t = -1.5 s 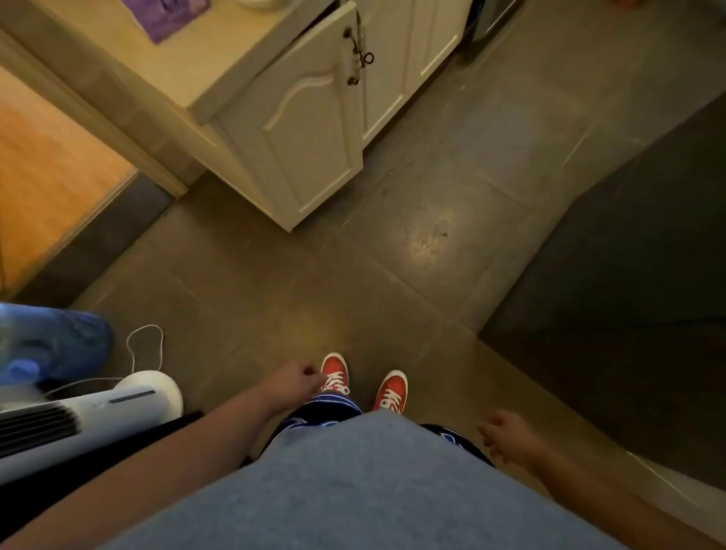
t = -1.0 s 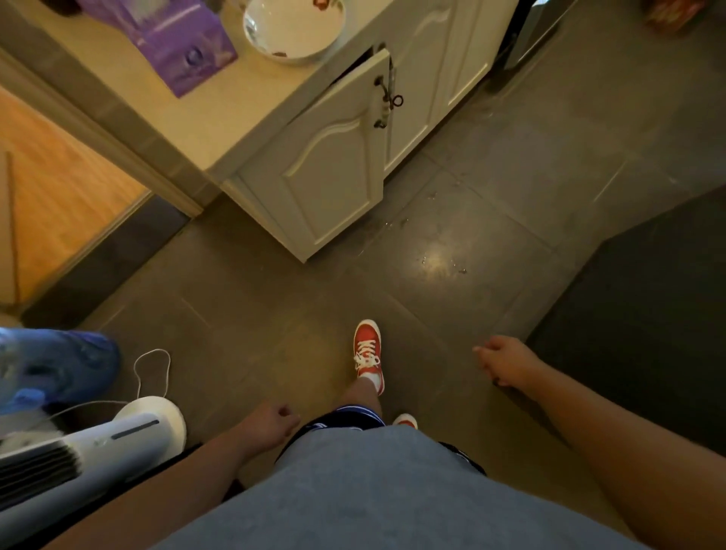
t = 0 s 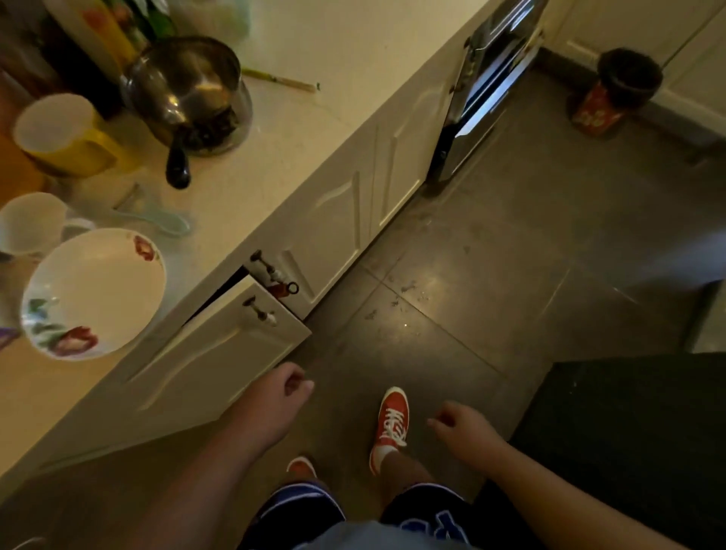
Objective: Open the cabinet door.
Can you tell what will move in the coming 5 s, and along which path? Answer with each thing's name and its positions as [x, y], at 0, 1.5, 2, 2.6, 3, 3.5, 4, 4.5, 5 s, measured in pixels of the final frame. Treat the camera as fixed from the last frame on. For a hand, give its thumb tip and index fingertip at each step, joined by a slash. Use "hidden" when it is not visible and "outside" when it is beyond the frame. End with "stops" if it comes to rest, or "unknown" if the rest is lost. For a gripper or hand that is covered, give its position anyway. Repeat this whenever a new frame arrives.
white cabinet door, hinged on the left: [202, 369] [179, 379] [176, 390] [175, 425] [181, 452] [161, 490] [136, 527] [122, 537] [149, 466]
left hand: [312, 380]/[311, 375] [279, 306]/[255, 282] [290, 325]/[269, 307] [301, 375]/[301, 375] [300, 473]/[294, 466] outside outside outside [258, 429]/[251, 421]
right hand: [427, 419]/[434, 427] [277, 278]/[271, 273] [260, 293]/[265, 262] [282, 375]/[268, 366] [296, 456]/[284, 455] outside/[237, 538] outside outside [282, 384]/[281, 387]

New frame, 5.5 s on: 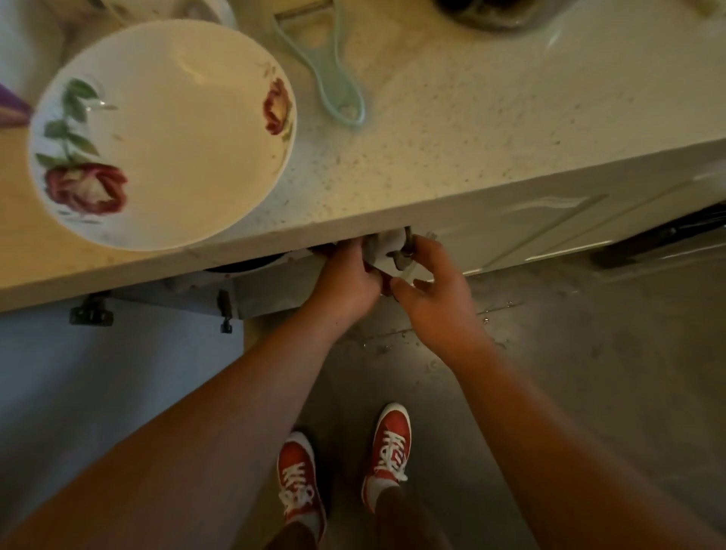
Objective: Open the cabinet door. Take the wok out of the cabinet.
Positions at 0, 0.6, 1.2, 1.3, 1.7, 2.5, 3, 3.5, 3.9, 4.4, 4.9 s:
white cabinet door, hinged on the right: [493, 232] [496, 239] [527, 242] [537, 242] [573, 246] [593, 287] [611, 283] [673, 294] [598, 298] stops
left hand: [383, 268]/[372, 225] [387, 288]/[382, 240] [407, 338]/[415, 292] [414, 351]/[425, 308] [441, 408]/[452, 368] [612, 420]/[633, 382] outside [705, 370]/[722, 352] [391, 355]/[399, 350] [308, 296]/[312, 298] [310, 266]/[317, 271]
right hand: [392, 279]/[403, 237] [400, 305]/[406, 262] [411, 341]/[434, 308] [422, 354]/[444, 321] [441, 357]/[459, 314] [599, 495]/[611, 454] outside outside [475, 356]/[474, 344] [339, 296]/[356, 284] [307, 312]/[317, 305]

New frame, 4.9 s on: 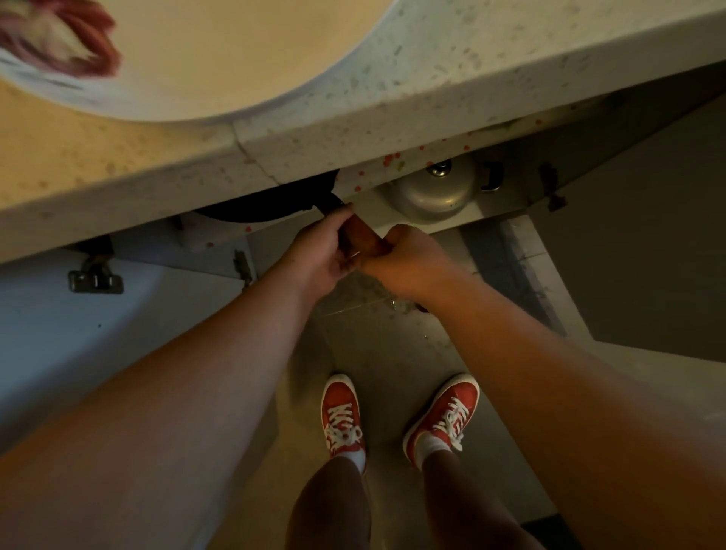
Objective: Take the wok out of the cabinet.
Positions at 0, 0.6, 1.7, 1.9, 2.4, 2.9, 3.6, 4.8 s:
left hand: [355, 207]/[362, 214] [362, 249]/[357, 260] outside outside unknown
right hand: [360, 263]/[369, 254] [338, 305]/[340, 300] outside outside unknown

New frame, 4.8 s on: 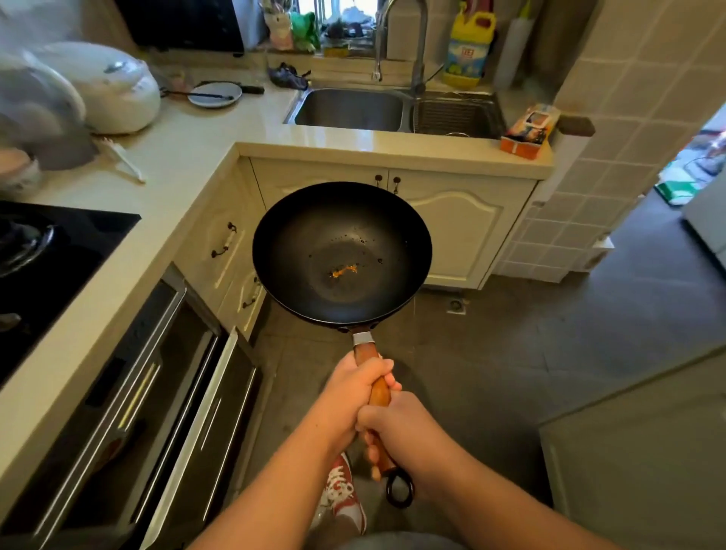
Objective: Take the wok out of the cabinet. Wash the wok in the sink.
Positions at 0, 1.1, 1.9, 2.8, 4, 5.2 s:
black wok with wooden handle: [343, 254] [328, 56] [322, 52] [353, 84] [364, 89] [362, 86]
left hand: [390, 362]/[389, 361] [363, 123]/[361, 126] [338, 102]/[337, 93] [362, 112]/[360, 107] [361, 113]/[364, 112] [362, 112]/[363, 114]
right hand: [360, 432]/[357, 435] [346, 138]/[347, 135] [318, 92]/[318, 86] [347, 105]/[347, 98] [432, 66]/[430, 69] [374, 108]/[374, 116]

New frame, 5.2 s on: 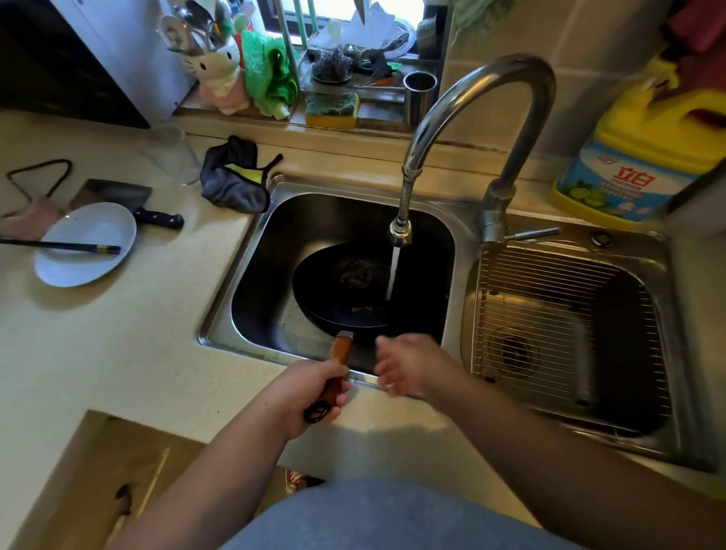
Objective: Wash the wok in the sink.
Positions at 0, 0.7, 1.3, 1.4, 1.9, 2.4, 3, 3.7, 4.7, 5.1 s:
black wok with wooden handle: [356, 287] [331, 284] [332, 247] [329, 244] [343, 258] [361, 257] [340, 251] [313, 264] [316, 287] [348, 278]
left hand: [349, 372]/[350, 382] [328, 411]/[328, 383] [296, 430]/[292, 386] [296, 423]/[291, 380] [269, 433]/[280, 390] [289, 426]/[304, 385] [302, 418]/[304, 385] [261, 420]/[264, 368] [314, 359]/[316, 363] [362, 318]/[357, 332]
right hand: [381, 341]/[379, 359] [303, 369]/[316, 382] [270, 376]/[279, 386] [268, 374]/[277, 384] [259, 366]/[271, 378] [279, 364]/[300, 370] [281, 366]/[296, 368] [239, 350]/[261, 373] [290, 323]/[283, 337] [344, 295]/[335, 309]

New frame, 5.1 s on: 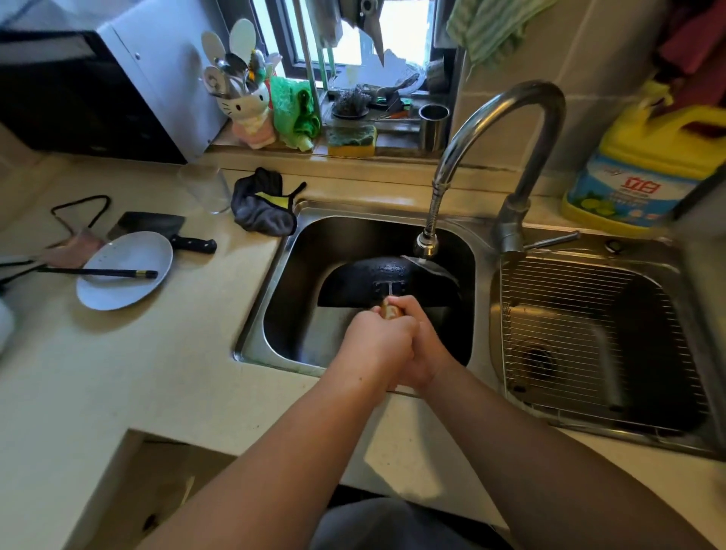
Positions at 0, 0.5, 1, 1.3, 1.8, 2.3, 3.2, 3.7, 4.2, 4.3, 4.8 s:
black wok with wooden handle: [388, 284] [416, 274] [439, 275] [441, 277] [400, 274] [369, 290] [361, 286] [369, 286] [375, 290] [374, 292] [333, 304]
chrome faucet lever: [552, 242] [552, 242] [552, 242] [552, 242] [552, 242] [552, 242] [552, 242] [552, 242] [554, 231] [554, 229] [525, 234]
left hand: [405, 319]/[403, 331] [415, 316]/[401, 318] [401, 312]/[400, 305] [399, 302]/[390, 296] [369, 299]/[367, 311] [335, 373]/[333, 363] [329, 410]/[324, 392] [325, 398]/[323, 378] [324, 408]/[320, 401] [323, 409]/[319, 402] [273, 423]/[268, 413]
right hand: [383, 301]/[375, 315] [396, 290]/[383, 296] [401, 284]/[389, 280] [393, 280]/[385, 280] [361, 278]/[356, 290] [325, 329]/[328, 343] [312, 357]/[317, 362] [443, 276]/[440, 296] [550, 229]/[541, 237] [551, 223]/[543, 233] [350, 388]/[347, 416]

